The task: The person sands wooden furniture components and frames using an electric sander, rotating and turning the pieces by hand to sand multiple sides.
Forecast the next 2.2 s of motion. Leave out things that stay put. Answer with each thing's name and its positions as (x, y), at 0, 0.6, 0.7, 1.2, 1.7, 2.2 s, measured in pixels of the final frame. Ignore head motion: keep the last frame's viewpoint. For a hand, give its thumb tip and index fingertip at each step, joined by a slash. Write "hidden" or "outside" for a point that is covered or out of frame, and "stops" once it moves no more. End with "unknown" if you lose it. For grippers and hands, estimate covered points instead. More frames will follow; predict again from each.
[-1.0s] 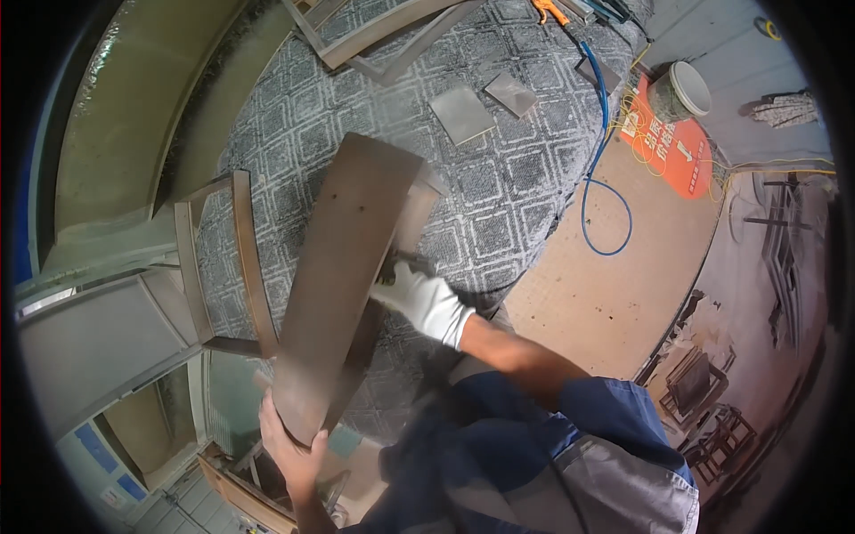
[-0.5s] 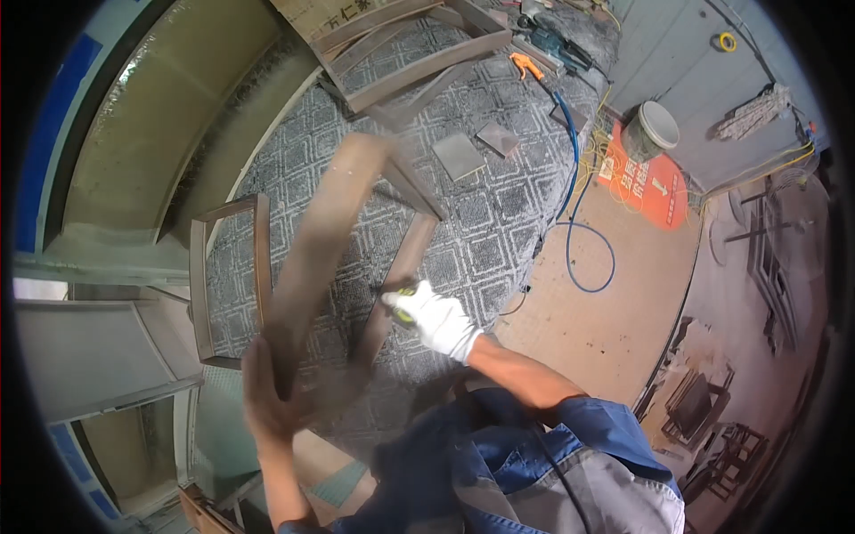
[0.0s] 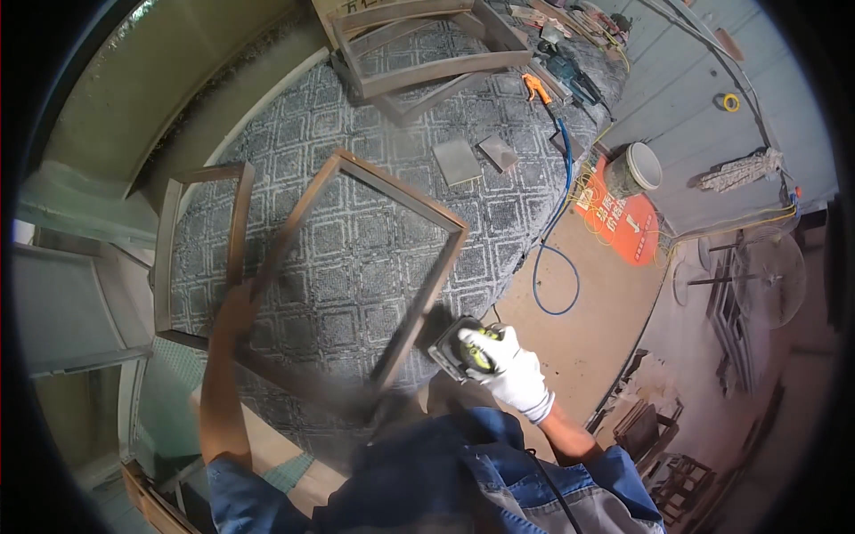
rectangular wooden frame: (351, 283) (371, 306) (366, 311) (369, 291) (362, 299) (364, 299)
green and black electric sander: (466, 350) (479, 279) (475, 280) (401, 401) (391, 416) (385, 396)
left hand: (255, 295)/(254, 282) (309, 401)/(311, 401) (324, 412)/(332, 414) (333, 390)/(334, 384) (341, 378)/(316, 368) (335, 392)/(343, 377)
right hand: (470, 372)/(465, 336) (491, 298)/(470, 271) (490, 298)/(470, 270) (416, 414)/(391, 400) (398, 429)/(377, 416) (409, 404)/(378, 402)

